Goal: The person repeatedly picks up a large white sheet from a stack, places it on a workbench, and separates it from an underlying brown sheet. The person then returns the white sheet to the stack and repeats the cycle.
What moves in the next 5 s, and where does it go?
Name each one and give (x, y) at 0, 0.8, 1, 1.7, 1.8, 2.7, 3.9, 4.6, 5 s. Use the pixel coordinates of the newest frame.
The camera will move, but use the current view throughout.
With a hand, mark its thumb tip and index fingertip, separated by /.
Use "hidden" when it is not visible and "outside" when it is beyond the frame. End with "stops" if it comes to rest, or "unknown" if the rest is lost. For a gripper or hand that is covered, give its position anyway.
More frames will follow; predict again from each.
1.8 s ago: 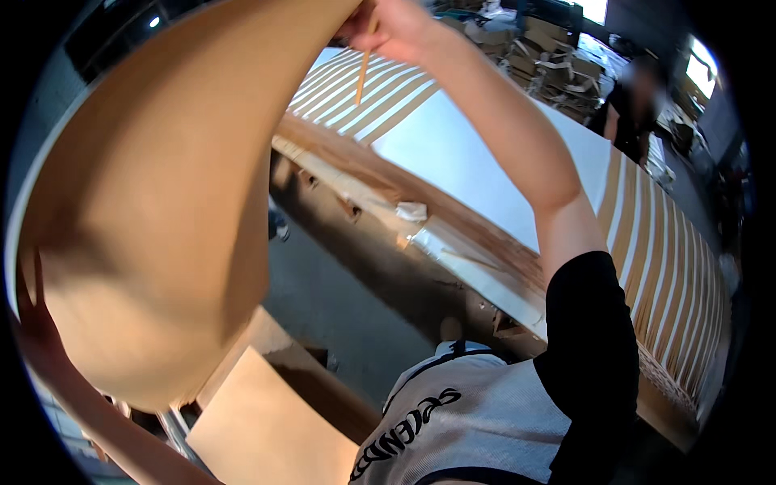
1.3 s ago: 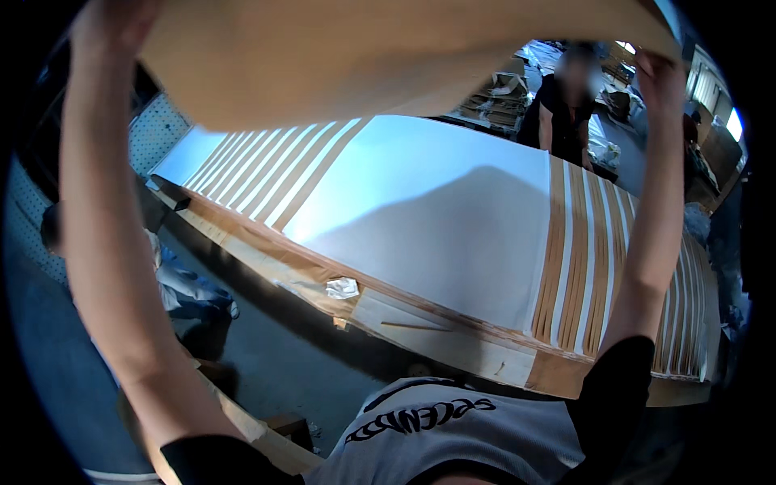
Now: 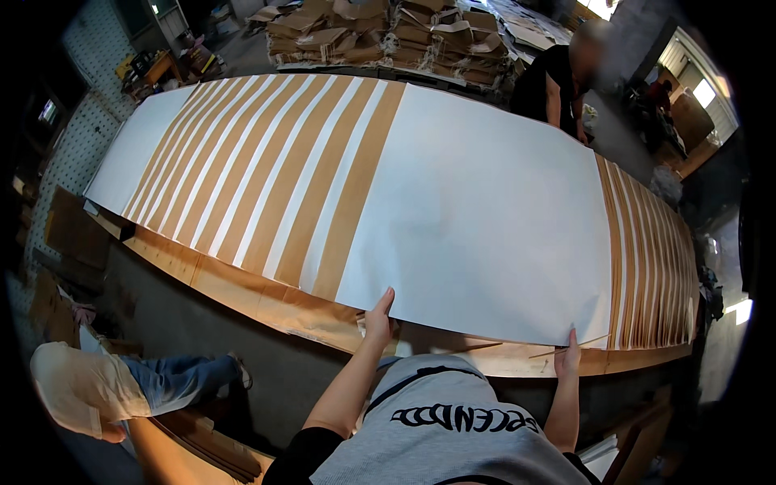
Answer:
white sheet with brown paper backing: (485, 212) (478, 219) (474, 219) (474, 230) (472, 234) (486, 229) (497, 229) (517, 233) (547, 246)
thin wooden stick: (580, 343) (571, 344) (570, 342) (579, 336) (567, 340) (561, 347) (550, 347) (525, 377) (522, 404)
left hand: (390, 290)/(393, 283) (331, 289)/(337, 296) (329, 287)/(333, 297) (374, 302)/(366, 292) (385, 308)/(386, 298) (375, 302)/(377, 296) (372, 301)/(374, 295) (371, 299)/(374, 293) (451, 316)/(460, 310)
right hand: (577, 330)/(571, 323) (579, 323)/(570, 319) (578, 322)/(570, 318) (570, 322)/(565, 319) (569, 322)/(564, 318) (564, 333)/(558, 336) (557, 333)/(554, 337) (526, 377)/(523, 376) (529, 394)/(524, 391)

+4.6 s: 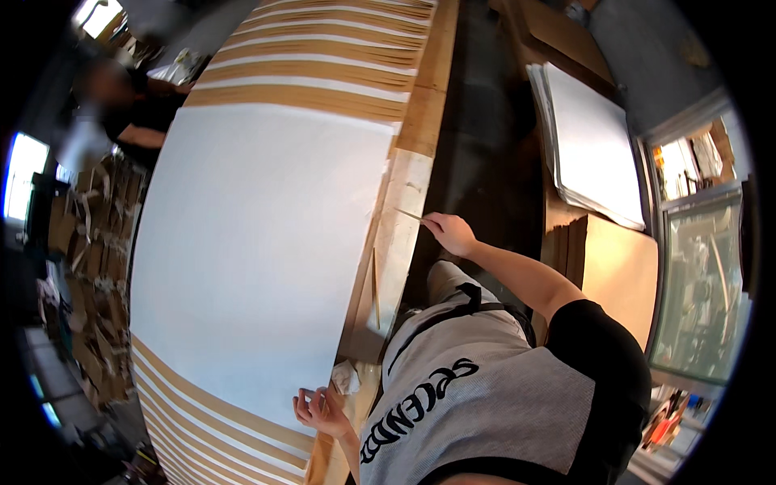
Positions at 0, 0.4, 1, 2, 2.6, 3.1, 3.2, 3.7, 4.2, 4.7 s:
white sheet with brown paper backing: (255, 249) (270, 208) (270, 208) hidden hidden hidden hidden hidden hidden hidden
large white paper sheet: (592, 143) (592, 143) (592, 143) (605, 157) (645, 227) (631, 310) (627, 315) (618, 318) (621, 309) (616, 311)
thin wooden stick: (427, 221) (462, 219) (593, 255) (595, 244) (593, 357) (576, 430) (569, 435) (562, 436) (567, 373) (563, 377)
left hand: (326, 393)/(320, 394) (341, 323)/(334, 319) (496, 181)/(492, 179) (556, 192)/(553, 190) (619, 230)/(627, 228) (590, 289)/(603, 288) (581, 291)/(596, 290) (564, 270)/(581, 273) (569, 268)/(584, 272) (570, 268)/(584, 270)
right hand: (426, 223)/(426, 221) (449, 214)/(446, 215) (595, 253)/(591, 255) (597, 239)/(592, 244) (632, 289)/(628, 292) (580, 416)/(572, 420) (574, 421)/(565, 427) (564, 423)/(557, 429) (557, 371)/(577, 364) (553, 373)/(575, 361)

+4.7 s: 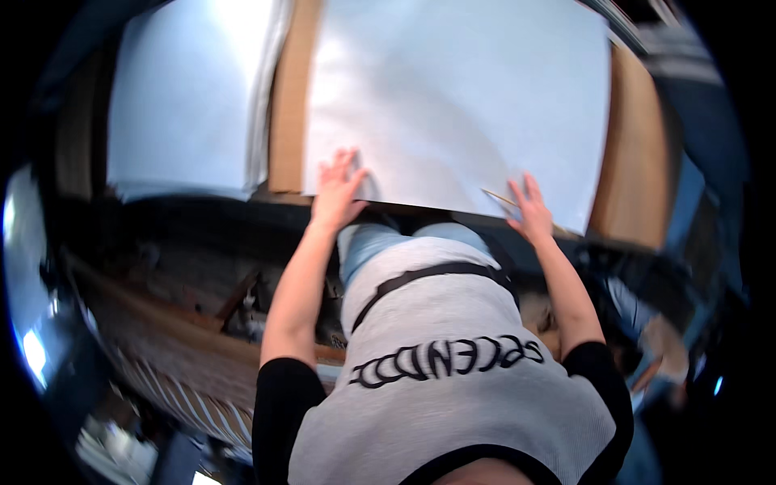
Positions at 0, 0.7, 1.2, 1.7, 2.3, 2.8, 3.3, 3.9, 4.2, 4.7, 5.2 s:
large white paper sheet: (455, 97) (479, 102) (465, 71) (465, 59) (483, 73) (483, 73) (483, 73) (483, 73) (483, 73) (483, 73) (491, 85)
bunch of brown paper sheets: (291, 97) (291, 97) (291, 97) (306, 44) (311, 32) (315, 28) (318, 46) (327, 43) (332, 36) (347, 45) (343, 52)
thin wooden stick: (527, 212) (525, 217) (536, 214) (354, 82) (341, 57) (343, 53) (360, 58) (416, 76) (349, 64) (368, 83) (421, 126)
left hand: (362, 203)/(365, 172) (356, 201)/(358, 180) (363, 204)/(362, 181) (346, 184)/(346, 170) (253, 177)/(255, 172) (256, 181)/(258, 178) (249, 184)/(251, 181) (239, 198)/(242, 198) (250, 188)/(253, 185) (250, 180)/(252, 177) (349, 176)/(366, 154)
right hand: (514, 220)/(514, 181) (512, 224)/(519, 187) (519, 216)/(525, 192) (343, 79)/(330, 74) (334, 57)/(314, 51) (341, 53)/(322, 44) (356, 56)/(338, 48) (397, 64)/(381, 54) (350, 62)/(333, 51) (356, 81)/(348, 68) (411, 119)/(412, 102)

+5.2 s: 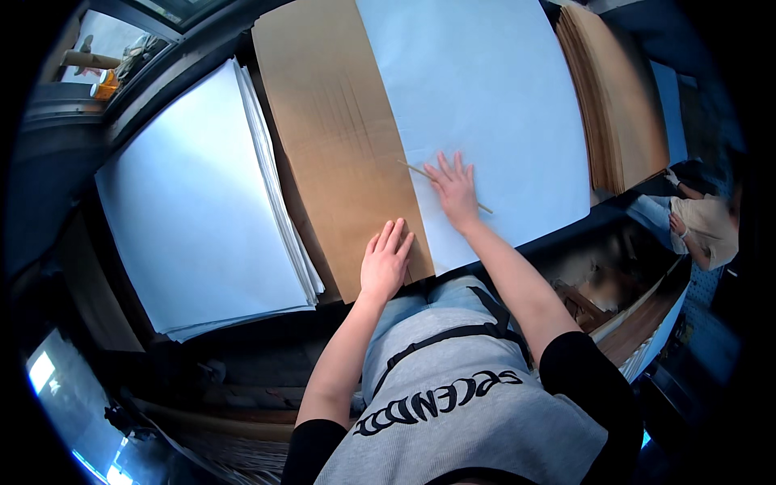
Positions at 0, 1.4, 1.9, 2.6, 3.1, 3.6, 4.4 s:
large white paper sheet: (485, 115) (477, 129) (478, 141) (491, 152) (479, 166) (475, 161) (456, 168)
bunch of brown paper sheets: (346, 145) (344, 159) (348, 163) (355, 178) (331, 192) (334, 219) (319, 246)
thin wooden stick: (446, 187) (427, 193) (427, 186) (498, 243) (564, 261) (568, 246) (568, 238)
left hand: (406, 260)/(413, 235) (393, 223)/(388, 238) (394, 231)/(391, 233) (436, 249)/(436, 249) (378, 290)/(386, 288) (375, 290)/(382, 291) (398, 282)/(405, 282)
right hand: (434, 184)/(429, 167) (415, 190)/(409, 170) (414, 185)/(408, 167) (475, 254)/(475, 252) (560, 247)/(558, 256) (561, 236)/(557, 240) (561, 230)/(557, 230)

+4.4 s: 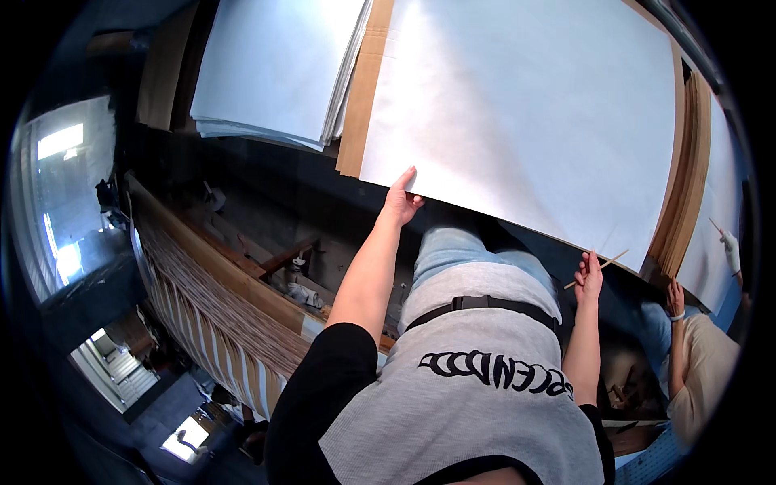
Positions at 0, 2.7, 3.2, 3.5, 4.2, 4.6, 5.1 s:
large white paper sheet: (527, 115) hidden (338, 462) (362, 435) (367, 435) (376, 437) (379, 438)
bunch of brown paper sheets: (366, 91) outside outside (432, 460) (440, 455) (444, 449) (447, 446)
thin wooden stick: (595, 269) hidden (267, 390) (304, 359) (302, 358) (297, 357) (300, 364)
right hand: (594, 254)/(590, 253) outside (274, 399)/(278, 392) (299, 369)/(303, 364) (303, 368)/(305, 362) (296, 366)/(301, 361) (298, 374)/(304, 369)

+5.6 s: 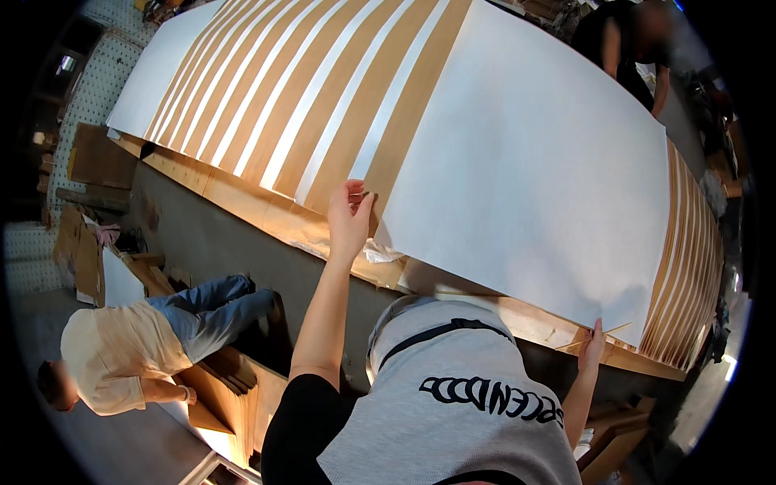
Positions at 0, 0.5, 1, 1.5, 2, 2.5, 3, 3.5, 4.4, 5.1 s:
large white paper sheet: (540, 176) (554, 166) (550, 163) (533, 183) (529, 194) (525, 206) (556, 219) (584, 219) (574, 219) (543, 190)
bunch of brown paper sheets: (415, 115) (421, 97) (420, 96) (407, 123) (402, 133) (389, 131) (444, 114) (474, 110) (435, 89) (402, 139)
thin wooden stick: (593, 336) (590, 336) (590, 336) (595, 337) (594, 338) (591, 336) (589, 333) (594, 345) (594, 383) (629, 314)
left hand: (370, 196)/(361, 185) (377, 181)/(369, 182) (380, 181)/(373, 186) (361, 175)/(356, 169) (364, 190)/(357, 183) (443, 259)/(445, 246) (455, 274)/(461, 266) (448, 272)/(455, 261) (449, 271)/(455, 262) (446, 276)/(440, 270)
right hand: (602, 320)/(594, 315) (597, 322)/(592, 317) (598, 322)/(590, 316) (602, 321)/(595, 314) (603, 321)/(596, 317) (598, 323)/(591, 317) (591, 319)/(577, 321) (603, 329)/(590, 333) (605, 359)/(598, 360) (629, 319)/(630, 315)

